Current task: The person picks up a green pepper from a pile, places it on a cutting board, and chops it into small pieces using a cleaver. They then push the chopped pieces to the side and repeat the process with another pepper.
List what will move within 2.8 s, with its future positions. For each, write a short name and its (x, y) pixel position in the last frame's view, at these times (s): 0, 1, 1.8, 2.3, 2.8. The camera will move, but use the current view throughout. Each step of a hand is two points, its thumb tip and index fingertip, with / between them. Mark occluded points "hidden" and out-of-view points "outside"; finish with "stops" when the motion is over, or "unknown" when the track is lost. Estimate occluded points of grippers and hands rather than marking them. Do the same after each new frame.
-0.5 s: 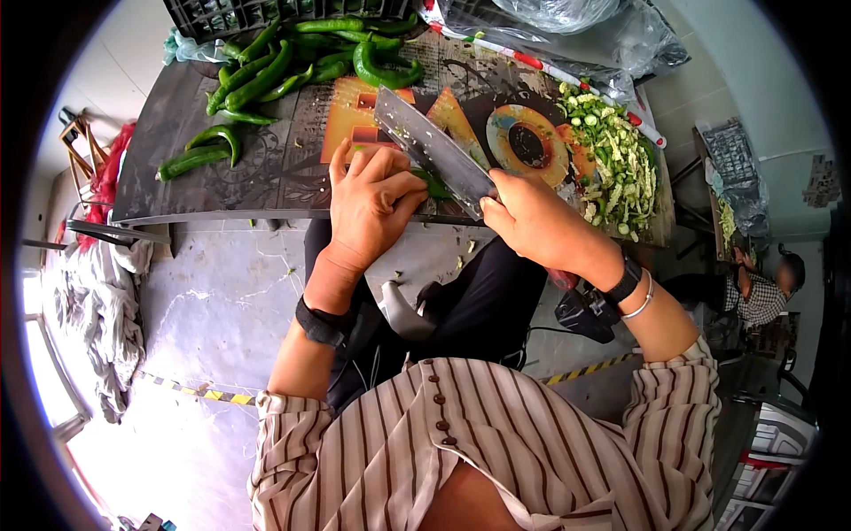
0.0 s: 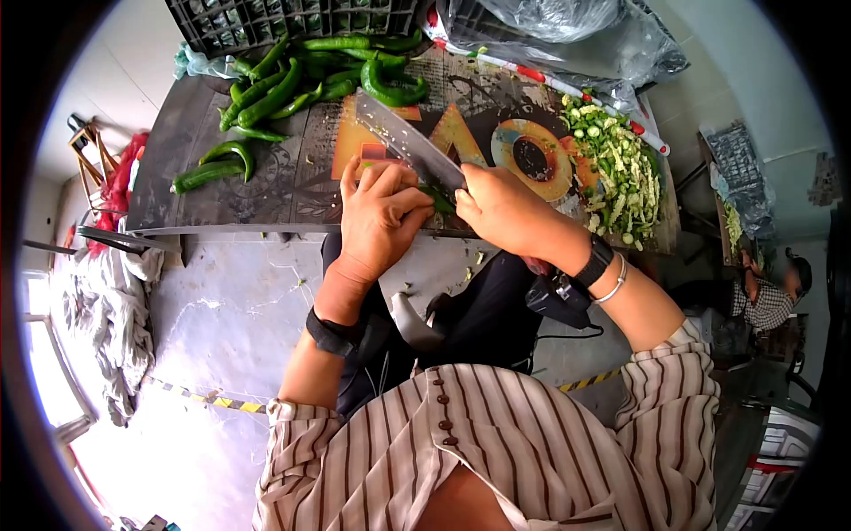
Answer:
steel cleaver: (412, 145) (404, 137) (425, 161) (416, 156) (396, 138)
right hand: (457, 191)/(473, 189) (449, 185)/(466, 185) (470, 204)/(487, 208) (462, 199)/(476, 200) (441, 185)/(456, 182)

